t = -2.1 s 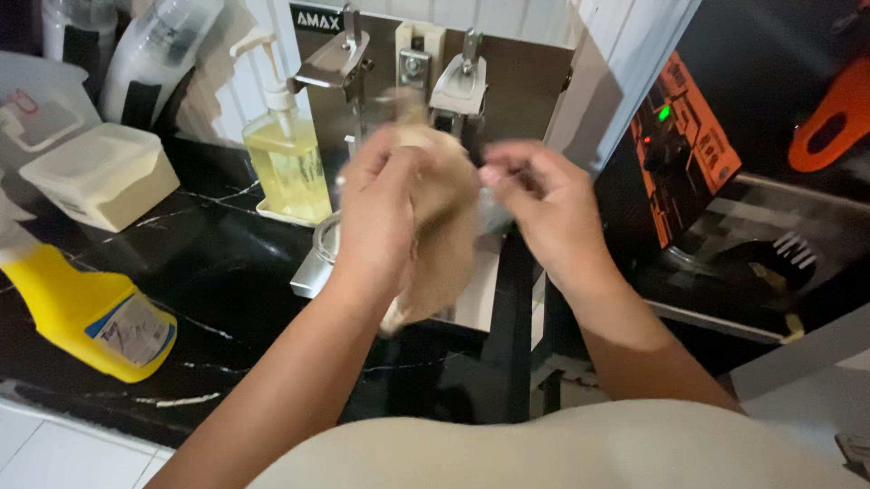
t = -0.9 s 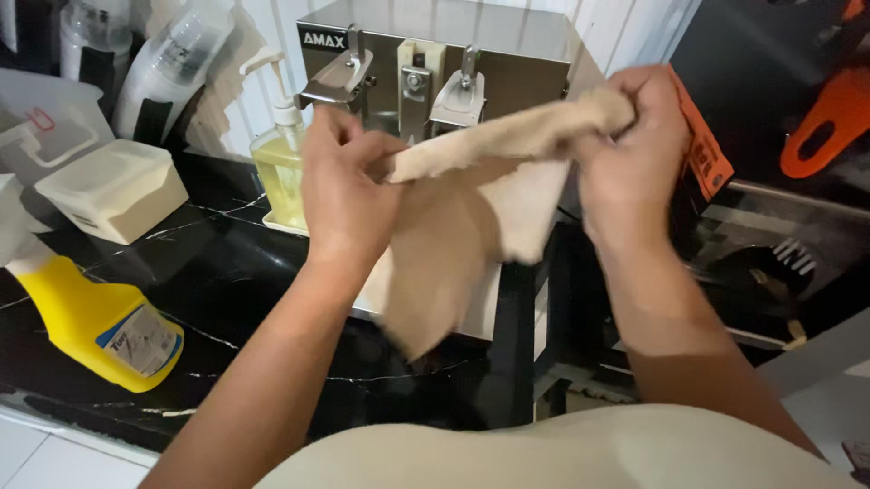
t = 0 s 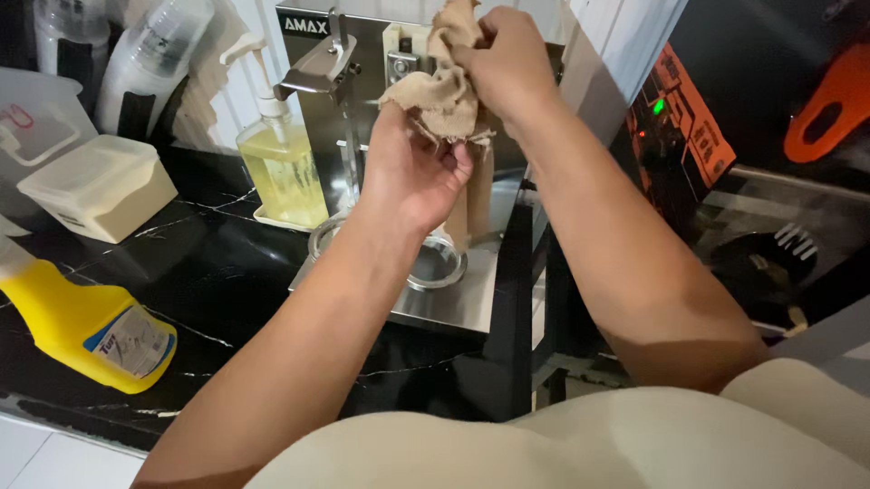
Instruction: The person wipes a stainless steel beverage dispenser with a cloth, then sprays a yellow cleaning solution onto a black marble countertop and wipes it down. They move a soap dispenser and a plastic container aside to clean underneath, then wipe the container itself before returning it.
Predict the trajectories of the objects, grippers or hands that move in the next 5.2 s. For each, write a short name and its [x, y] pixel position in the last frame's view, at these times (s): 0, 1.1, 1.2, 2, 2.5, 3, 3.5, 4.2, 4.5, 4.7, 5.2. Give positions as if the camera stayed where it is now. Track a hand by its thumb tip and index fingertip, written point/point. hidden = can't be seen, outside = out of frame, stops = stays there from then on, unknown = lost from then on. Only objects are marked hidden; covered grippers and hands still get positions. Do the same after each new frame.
beige cleaning cloth: [443, 98] [420, 120] [418, 115] [426, 125] [415, 123] [375, 170] [314, 128] [317, 108] [336, 130] [355, 173] [348, 113]
left hand: [410, 95]/[439, 101] [410, 125]/[447, 114] [415, 116]/[442, 110] [407, 118]/[429, 94] [419, 137]/[444, 126] [290, 148]/[335, 133] [269, 107]/[324, 99] [294, 85]/[327, 68] [302, 99]/[330, 89] [308, 144]/[343, 132] [308, 84]/[330, 71]
right hand: [455, 48]/[476, 42] [439, 108]/[442, 111] [426, 93]/[420, 76] [461, 156]/[431, 98] [442, 146]/[430, 98] [410, 184]/[394, 144] [332, 133]/[337, 77] [337, 116]/[307, 75] [345, 138]/[350, 112] [365, 183]/[374, 163] [350, 132]/[370, 72]

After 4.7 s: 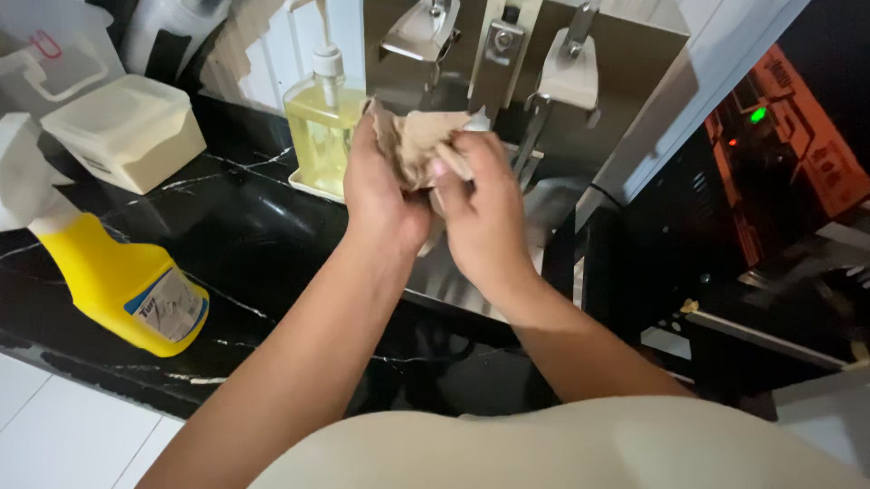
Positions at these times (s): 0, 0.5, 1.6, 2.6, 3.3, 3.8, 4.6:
beige cleaning cloth: [423, 144] [421, 73] [456, 82] [459, 122] [451, 113] [457, 156] [485, 172]
left hand: [369, 106]/[409, 95] [375, 34]/[401, 20] [517, 105]/[501, 72] [453, 156]/[448, 125] [428, 103]/[429, 85] [427, 159]/[434, 134] [469, 160]/[472, 134]
right hand: [438, 158]/[449, 136] [427, 96]/[460, 25] [448, 154]/[470, 97] [453, 176]/[459, 104] [449, 189]/[443, 129] [476, 193]/[484, 148] [516, 216]/[518, 173]

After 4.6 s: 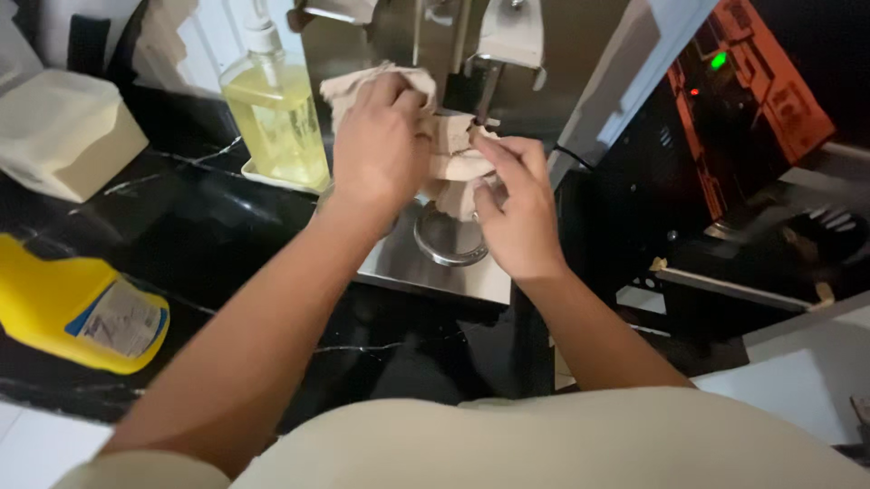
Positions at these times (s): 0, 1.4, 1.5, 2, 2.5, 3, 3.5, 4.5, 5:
beige cleaning cloth: [443, 143] [471, 124] [470, 123] [429, 179] [415, 169] [389, 148] [394, 165] [398, 136] [395, 146]
left hand: [426, 131]/[426, 102] [457, 154]/[455, 110] [459, 154]/[459, 123] [406, 221]/[390, 167] [359, 174]/[338, 147] [389, 154]/[363, 125] [381, 141]/[371, 127] [387, 117]/[340, 84] [370, 146]/[357, 142]
right hand: [480, 188]/[477, 142] [495, 141]/[491, 110] [485, 144]/[494, 109] [443, 218]/[462, 179] [450, 191]/[487, 137] [397, 169]/[391, 123] [404, 188]/[397, 125] [422, 182]/[417, 112] [385, 204]/[372, 146]

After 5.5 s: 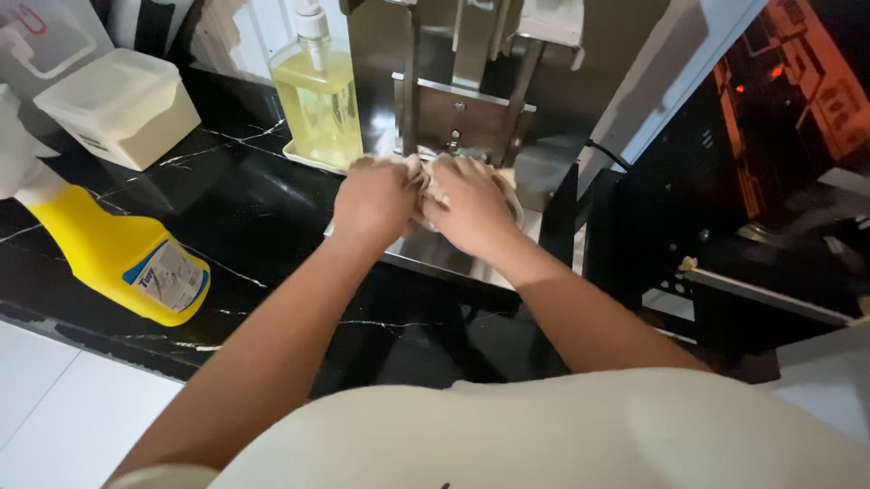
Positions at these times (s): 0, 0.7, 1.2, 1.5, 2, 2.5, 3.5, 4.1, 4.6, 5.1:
beige cleaning cloth: [424, 182] [463, 189] [457, 176] [458, 176] [486, 150] [487, 178] [476, 142] [468, 180] [461, 210] [459, 215]
left hand: [414, 184]/[404, 187] [441, 147]/[421, 101] [445, 161]/[436, 150] [452, 171]/[441, 147] [488, 146]/[472, 121] [518, 197]/[499, 188] [508, 168]/[497, 140] [483, 199]/[461, 171] [485, 249]/[461, 230] [468, 208]/[453, 186]
right hand: [421, 199]/[429, 160] [491, 174]/[517, 123] [460, 156]/[466, 133] [462, 166]/[475, 135] [505, 160]/[510, 125] [524, 153]/[516, 155] [516, 155]/[504, 141] [507, 184]/[494, 166] [502, 228]/[503, 226] [490, 203]/[482, 183]

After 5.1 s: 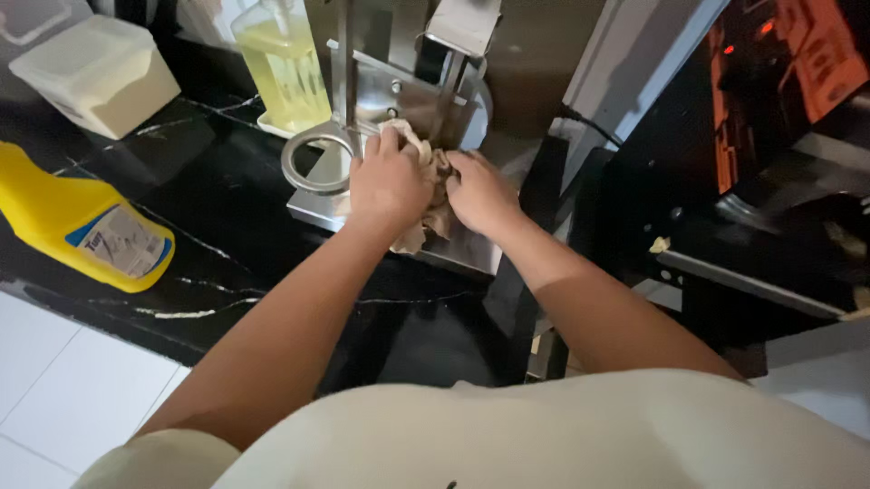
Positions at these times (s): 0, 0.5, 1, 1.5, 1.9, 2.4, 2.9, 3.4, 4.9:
beige cleaning cloth: [421, 183] [428, 187] [424, 179] [431, 205] [424, 165] [448, 160] [435, 196] [387, 187] [370, 207]
left hand: [428, 175]/[414, 153] [428, 185]/[410, 154] [431, 195]/[420, 179] [445, 210]/[428, 204] [445, 187]/[422, 161] [512, 171]/[480, 122] [479, 243]/[474, 216] [301, 129]/[312, 137] [355, 147]/[351, 134]
right hand: [454, 173]/[448, 152] [460, 172]/[446, 169] [445, 156]/[430, 166] [462, 195]/[452, 198] [446, 164]/[440, 155] [556, 98]/[556, 93] [480, 203]/[480, 177] [461, 146]/[455, 127] [386, 195]/[381, 157]

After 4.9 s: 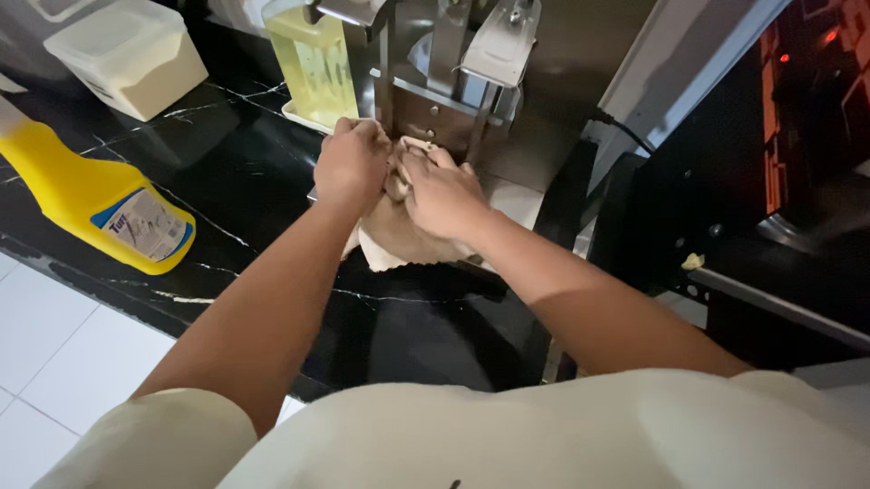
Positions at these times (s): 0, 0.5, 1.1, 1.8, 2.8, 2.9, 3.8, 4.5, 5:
beige cleaning cloth: [394, 211] [413, 233] [427, 238] [470, 240] [447, 257] [453, 261] [385, 190] [383, 223] [382, 210]
left hand: [383, 149]/[379, 136] [416, 172]/[399, 166] [481, 198]/[481, 183] [470, 183]/[464, 174] [440, 201]/[438, 190] [441, 211]/[439, 203] [355, 142]/[336, 107] [362, 200]/[366, 209] [352, 164]/[357, 153]
right hand: [412, 201]/[409, 161] [424, 238]/[442, 179] [478, 242]/[491, 199] [511, 198]/[513, 175] [462, 228]/[452, 219] [479, 242]/[465, 228] [410, 188]/[408, 156] [413, 236]/[406, 195] [421, 264]/[409, 220]

